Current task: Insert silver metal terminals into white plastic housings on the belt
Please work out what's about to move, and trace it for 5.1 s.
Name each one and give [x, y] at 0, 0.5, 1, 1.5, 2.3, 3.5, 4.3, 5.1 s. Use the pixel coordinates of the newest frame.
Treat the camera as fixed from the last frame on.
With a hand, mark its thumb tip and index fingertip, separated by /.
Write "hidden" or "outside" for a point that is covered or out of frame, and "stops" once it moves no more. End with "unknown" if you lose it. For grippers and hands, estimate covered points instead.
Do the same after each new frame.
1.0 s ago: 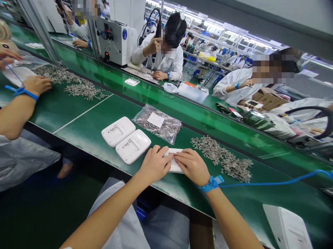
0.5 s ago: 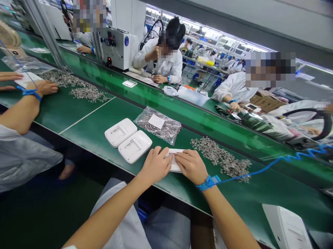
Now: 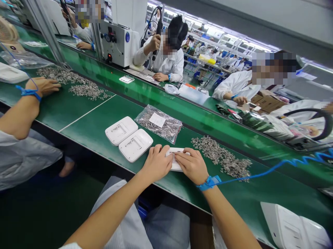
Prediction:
white plastic housing: [176, 160] [174, 159] [175, 159] [164, 158] [159, 156] stops
white plastic housing: [284, 227] [284, 227] [284, 227] [241, 199] [196, 171] [202, 184] [196, 181] [197, 180]
left hand: [171, 160]/[173, 157] [171, 159]/[172, 157] [170, 158]/[169, 158] [161, 154]/[156, 161] [209, 196]/[207, 182] [190, 177]/[194, 171] [186, 167]/[192, 170] [188, 169]/[193, 169]
right hand: [178, 158]/[173, 157] [177, 151]/[177, 156] [183, 153]/[182, 155] unknown

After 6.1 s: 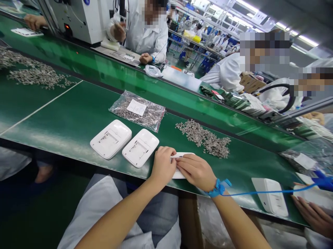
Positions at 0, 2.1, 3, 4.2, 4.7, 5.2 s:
white plastic housing: [180, 165] [121, 142] stops
white plastic housing: [270, 196] hidden [174, 161] [171, 168] [169, 161] [170, 161]
left hand: [171, 159]/[176, 157] [156, 152]/[161, 147] [174, 178]/[173, 163] [159, 151]/[160, 155] [162, 151]/[164, 149] [163, 150]/[163, 152]

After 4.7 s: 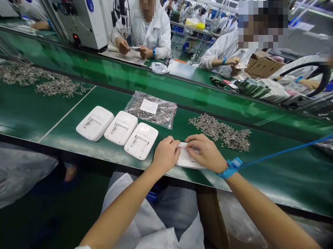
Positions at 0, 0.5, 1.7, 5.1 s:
right hand: [190, 147]/[189, 149] [188, 147]/[189, 150] [193, 154]/[188, 154] [235, 146]/[238, 146]

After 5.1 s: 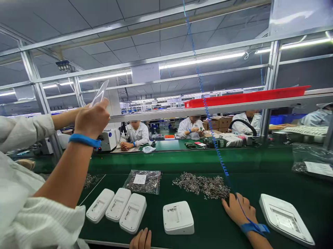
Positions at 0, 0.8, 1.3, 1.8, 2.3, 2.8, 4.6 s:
white plastic housing: [178, 217] [178, 217] [178, 217] [181, 216] [163, 209] stops
white plastic housing: [285, 219] [285, 219] [285, 219] [289, 218] [255, 210] [209, 229] [205, 222]
left hand: [126, 154]/[128, 142] outside/[153, 233] [145, 247]/[151, 233] [182, 235]/[180, 217] [176, 223]/[167, 208] [209, 235]/[207, 222] [202, 227]/[202, 222]
right hand: [225, 199]/[229, 199] [225, 199]/[236, 203] [229, 201]/[239, 202] [245, 203]/[260, 201] [230, 201]/[243, 202] [208, 196]/[208, 197] [176, 172]/[174, 173]

